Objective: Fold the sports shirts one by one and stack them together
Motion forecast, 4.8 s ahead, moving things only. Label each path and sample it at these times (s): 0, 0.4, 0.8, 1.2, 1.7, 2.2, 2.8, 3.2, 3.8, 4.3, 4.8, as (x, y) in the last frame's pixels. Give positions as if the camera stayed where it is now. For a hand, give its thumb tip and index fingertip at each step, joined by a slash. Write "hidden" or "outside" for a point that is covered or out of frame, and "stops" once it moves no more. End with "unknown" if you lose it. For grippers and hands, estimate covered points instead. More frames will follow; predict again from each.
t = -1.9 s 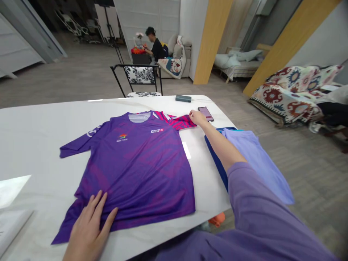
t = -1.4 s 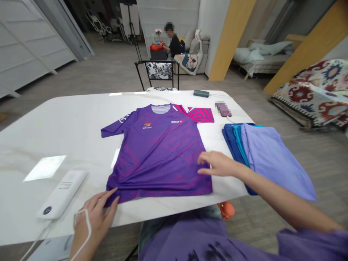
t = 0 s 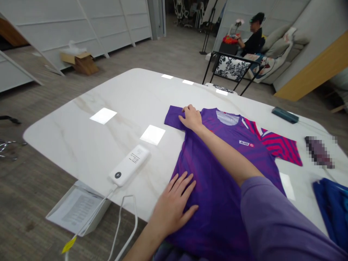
purple jersey with pink striped sleeve: (217, 181) (217, 179) (210, 189) (221, 188) (241, 190) (244, 188) (226, 180) (229, 179) (227, 180) (222, 180) (222, 180)
left hand: (196, 206)/(199, 183) (194, 204)/(195, 183) (167, 220)/(160, 217) (179, 231)/(178, 230) (235, 240)/(238, 225) (224, 243)/(233, 214) outside outside outside (230, 225)/(230, 211) (217, 151)/(212, 147)
right hand: (179, 116)/(181, 110) (165, 116)/(170, 111) (157, 116)/(161, 114) (182, 98)/(181, 102) (246, 128)/(247, 125) (230, 131)/(231, 123) (284, 145)/(289, 144) (286, 137)/(289, 132) (221, 105)/(224, 96) (247, 169)/(243, 158) (258, 204)/(251, 188)

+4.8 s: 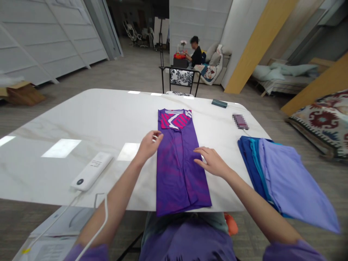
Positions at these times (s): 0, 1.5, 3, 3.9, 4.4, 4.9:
purple jersey with pink striped sleeve: (179, 159) (179, 159) (182, 160) (184, 195) (181, 149) (180, 154)
left hand: (162, 136)/(161, 135) (172, 124)/(171, 119) (163, 221)/(176, 213) outside (167, 123)/(163, 119) (172, 136)/(169, 130)
right hand: (195, 161)/(191, 153) (190, 132)/(188, 128) (203, 220)/(192, 211) outside (190, 123)/(189, 116) (187, 135)/(189, 128)

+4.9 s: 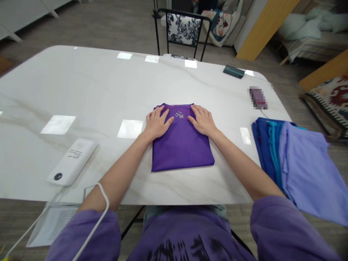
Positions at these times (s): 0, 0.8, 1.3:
purple jersey with pink striped sleeve: (181, 139) (223, 127) outside
left hand: (171, 118)/(167, 109) (210, 110)/(173, 65) outside
right hand: (190, 116)/(193, 106) (267, 112)/(261, 103) outside

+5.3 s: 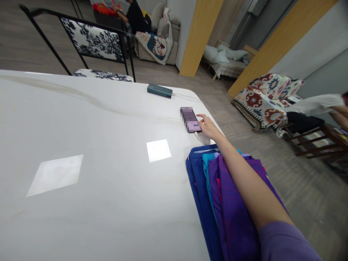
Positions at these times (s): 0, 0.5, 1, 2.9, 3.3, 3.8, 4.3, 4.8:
purple jersey with pink striped sleeve: (239, 207) (239, 207) (240, 199) hidden outside outside stops
lavender Li-Ning T-shirt: (216, 155) (216, 155) (216, 155) (216, 155) (216, 155) (216, 155) (216, 155) (252, 231)
right hand: (199, 123)/(196, 116) (221, 102)/(220, 102) (267, 166)/(258, 168) unknown

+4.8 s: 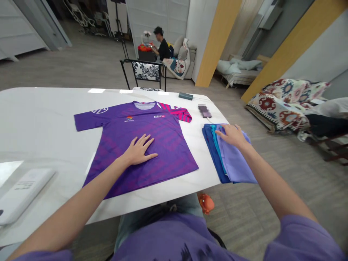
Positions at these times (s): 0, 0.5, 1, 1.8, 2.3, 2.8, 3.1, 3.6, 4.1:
purple jersey with pink striped sleeve: (144, 145) (141, 151) (136, 144) stops
lavender Li-Ning T-shirt: (237, 156) (245, 150) (245, 150) (248, 155) outside hidden hidden hidden (84, 171)
left hand: (155, 152)/(154, 138) (155, 162)/(154, 144) (173, 145)/(171, 136) (228, 125)/(225, 125) (323, 52)/(307, 57) unknown
right hand: (215, 131)/(216, 126) (181, 116)/(183, 116) unknown

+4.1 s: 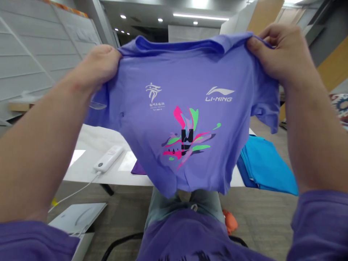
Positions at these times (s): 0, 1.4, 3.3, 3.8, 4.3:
lavender Li-Ning T-shirt: (185, 120) (167, 136) (167, 136) (167, 136) hidden
bright blue Peak T-shirt: (266, 165) (264, 160) hidden hidden (96, 82)
right hand: (245, 42)/(248, 49) (262, 142)/(264, 141) unknown

